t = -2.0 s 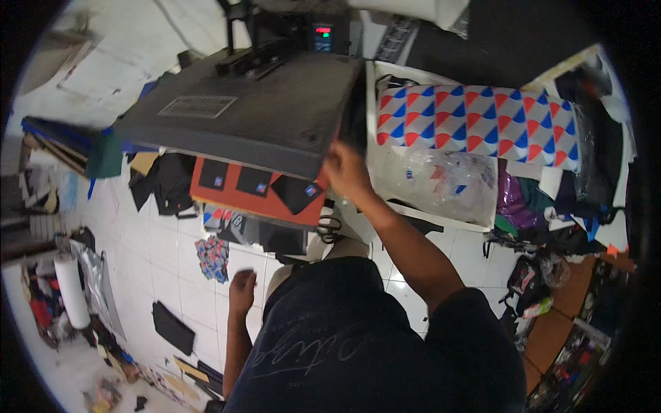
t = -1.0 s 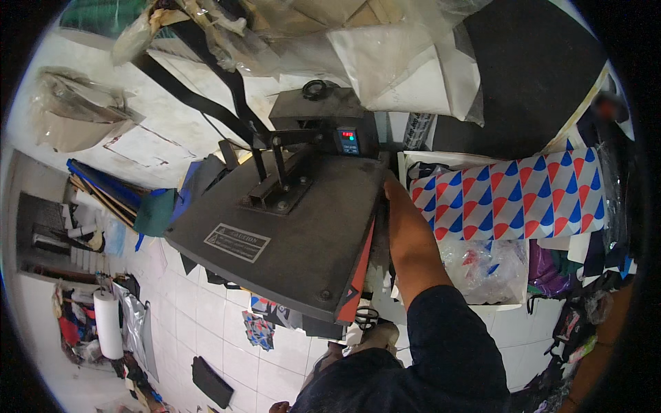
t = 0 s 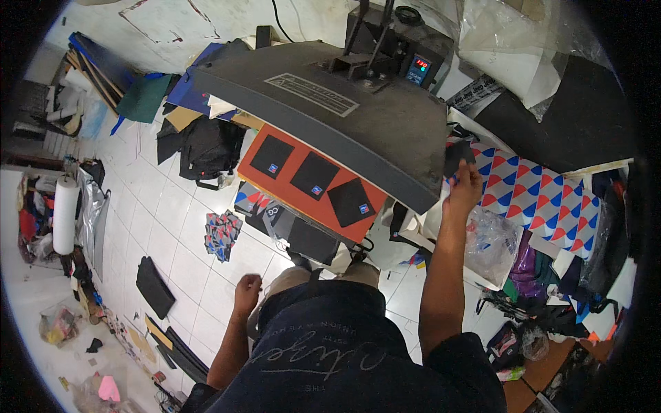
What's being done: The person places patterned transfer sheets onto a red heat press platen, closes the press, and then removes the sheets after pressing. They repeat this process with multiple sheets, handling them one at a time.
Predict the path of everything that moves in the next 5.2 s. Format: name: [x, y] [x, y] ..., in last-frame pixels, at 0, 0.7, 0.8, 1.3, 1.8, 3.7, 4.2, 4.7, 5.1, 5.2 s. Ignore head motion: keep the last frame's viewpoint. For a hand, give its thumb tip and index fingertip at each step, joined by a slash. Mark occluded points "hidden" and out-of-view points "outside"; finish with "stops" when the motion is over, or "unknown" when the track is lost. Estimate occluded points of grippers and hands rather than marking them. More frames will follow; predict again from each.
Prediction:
black fabric square with blue logo: [350, 202] [350, 202] [350, 202] [350, 202] [350, 202] [352, 197] [335, 205] [348, 195] [353, 190] [353, 190]
black fabric square with blue logo: [458, 158] [272, 208] [269, 205] [269, 209] [350, 141] [340, 131] stops
black fabric square with blue logo: hidden hidden hidden hidden hidden hidden hidden [399, 274] [401, 298] [396, 290]
left hand: [259, 280]/[259, 279] [255, 189]/[287, 192] [253, 189]/[279, 187] [266, 200]/[279, 194] [309, 215]/[313, 191] [338, 194]/[338, 176] [320, 192]/[323, 187] [339, 179]/[342, 172] [347, 177]/[350, 165] [344, 174]/[350, 160]
right hand: [463, 164]/[468, 164] [285, 247]/[280, 237] [290, 248]/[295, 239] [282, 224]/[292, 222] [375, 142]/[381, 142] [371, 294]/[370, 294] [382, 225]/[378, 226] [397, 284]/[396, 283] [396, 312]/[396, 309] [393, 304]/[392, 300]

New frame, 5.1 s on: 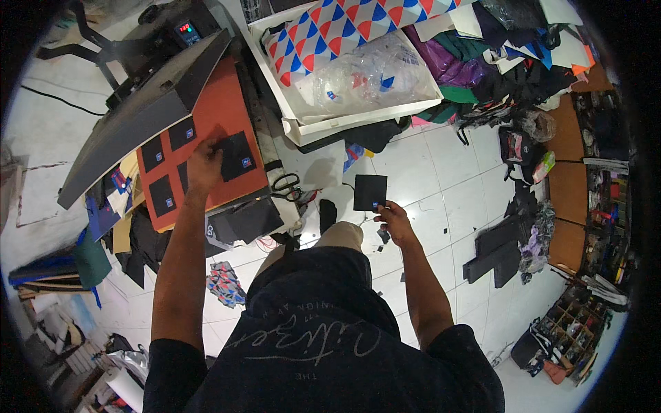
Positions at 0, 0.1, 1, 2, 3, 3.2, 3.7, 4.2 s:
black fabric square with blue logo: [370, 192] [358, 190] [319, 143] hidden hidden hidden hidden hidden
left hand: [219, 153]/[215, 143] [213, 154]/[207, 140] [253, 200]/[239, 172] [251, 207]/[241, 186] [202, 322]/[204, 319] [187, 314]/[188, 312] [140, 261]/[143, 260] [160, 288]/[162, 291]
right hand: [378, 207]/[376, 205] [367, 203]/[365, 201] [327, 143]/[327, 145] [329, 144]/[334, 139] [177, 259]/[179, 253] [143, 214]/[145, 209] [131, 209]/[134, 205] [140, 189]/[143, 185]

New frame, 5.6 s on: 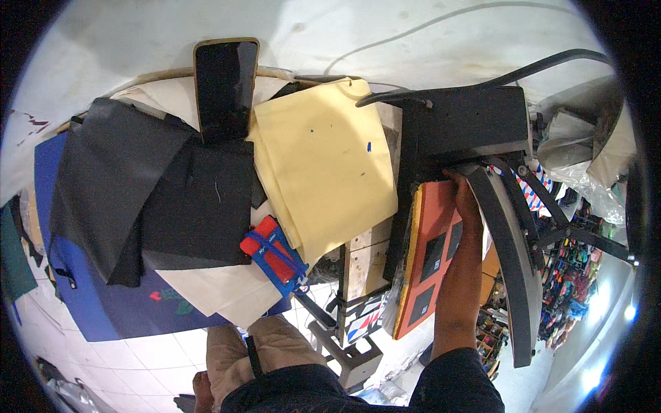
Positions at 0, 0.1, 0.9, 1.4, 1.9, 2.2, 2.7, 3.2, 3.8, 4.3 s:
black fabric square with blue logo: hidden hidden hidden [455, 242] [446, 336] [397, 390] [414, 394] [387, 408] [471, 247] [451, 229]
left hand: [205, 374]/[209, 376] [206, 375]/[209, 376] [208, 375]/[210, 378] [185, 361]/[187, 360] [242, 357]/[238, 351] [374, 378]/[387, 367] [403, 395]/[409, 376] [372, 405]/[381, 387] [379, 361]/[372, 356] [372, 363]/[361, 361]
right hand: [459, 175]/[448, 170] [458, 174]/[448, 170] [461, 176]/[465, 169] [467, 244]/[465, 227] [441, 349]/[438, 337] [391, 390]/[398, 391] [416, 377]/[420, 368] [386, 399]/[386, 396] [467, 250]/[464, 245] [453, 223]/[450, 219]

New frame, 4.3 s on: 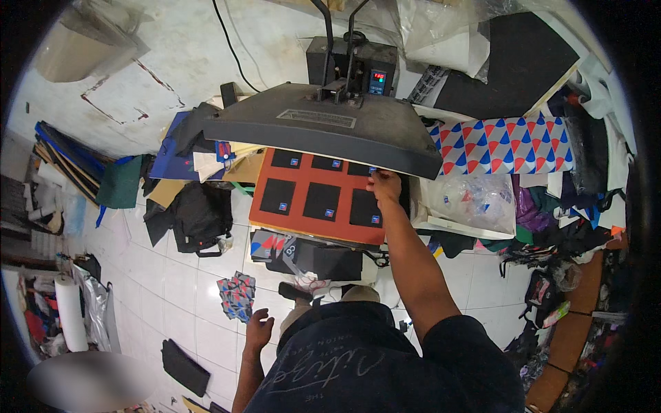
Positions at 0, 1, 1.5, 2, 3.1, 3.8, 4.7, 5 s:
left hand: [273, 319]/[266, 310] [234, 309]/[233, 304] [222, 302]/[223, 300] [290, 240]/[293, 221] [319, 231]/[313, 207] [313, 234]/[315, 213] [226, 299]/[222, 291] [228, 293]/[224, 285]
right hand: [372, 170]/[376, 170] [319, 171]/[329, 161] [320, 175]/[326, 165] [378, 211]/[383, 199] [351, 214]/[357, 202] [365, 207]/[373, 200] [377, 219]/[386, 220] [378, 220]/[389, 218]

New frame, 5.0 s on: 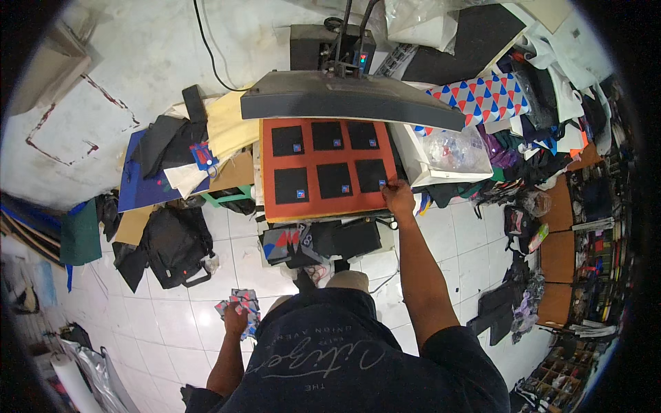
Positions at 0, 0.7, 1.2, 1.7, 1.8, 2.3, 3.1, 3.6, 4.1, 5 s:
clear plastic bag of logo transfers: [454, 149] [454, 149] [454, 149] [454, 149] [454, 149] [454, 149] [450, 154] [442, 155] stops
left hand: [246, 311]/[237, 304] [249, 315]/[240, 310] [242, 306]/[235, 303] [245, 314]/[245, 312] [249, 309]/[250, 308] [266, 291]/[264, 290] [319, 311]/[312, 310] [304, 306]/[301, 306] [311, 299]/[305, 301] [312, 307]/[310, 308]
right hand: [381, 187]/[390, 184] [370, 170]/[375, 159] [368, 171]/[377, 158] [375, 253]/[380, 248] [379, 291]/[387, 287] [450, 243]/[451, 247] [452, 167]/[455, 158] [446, 165]/[449, 160] [448, 163]/[450, 159] [447, 163]/[450, 152]

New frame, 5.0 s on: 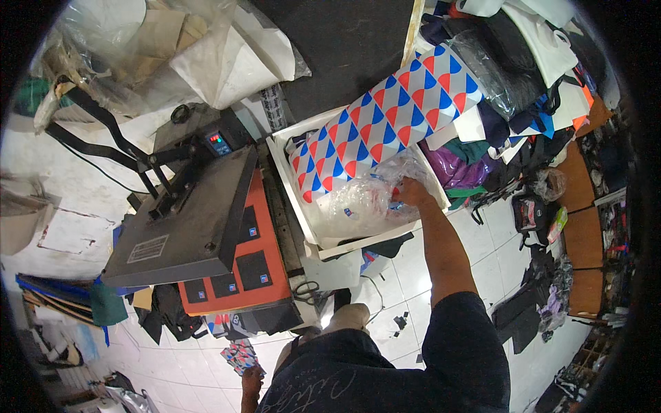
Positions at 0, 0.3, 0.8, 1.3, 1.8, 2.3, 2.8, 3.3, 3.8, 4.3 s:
right hand: [393, 199]/[398, 180] [388, 200]/[393, 183] [390, 204]/[398, 192] [390, 202]/[398, 185] [390, 195]/[395, 187] [390, 200]/[391, 195] [387, 204]/[392, 194] [389, 202]/[396, 193] [390, 199]/[397, 186] [392, 195]/[398, 182]

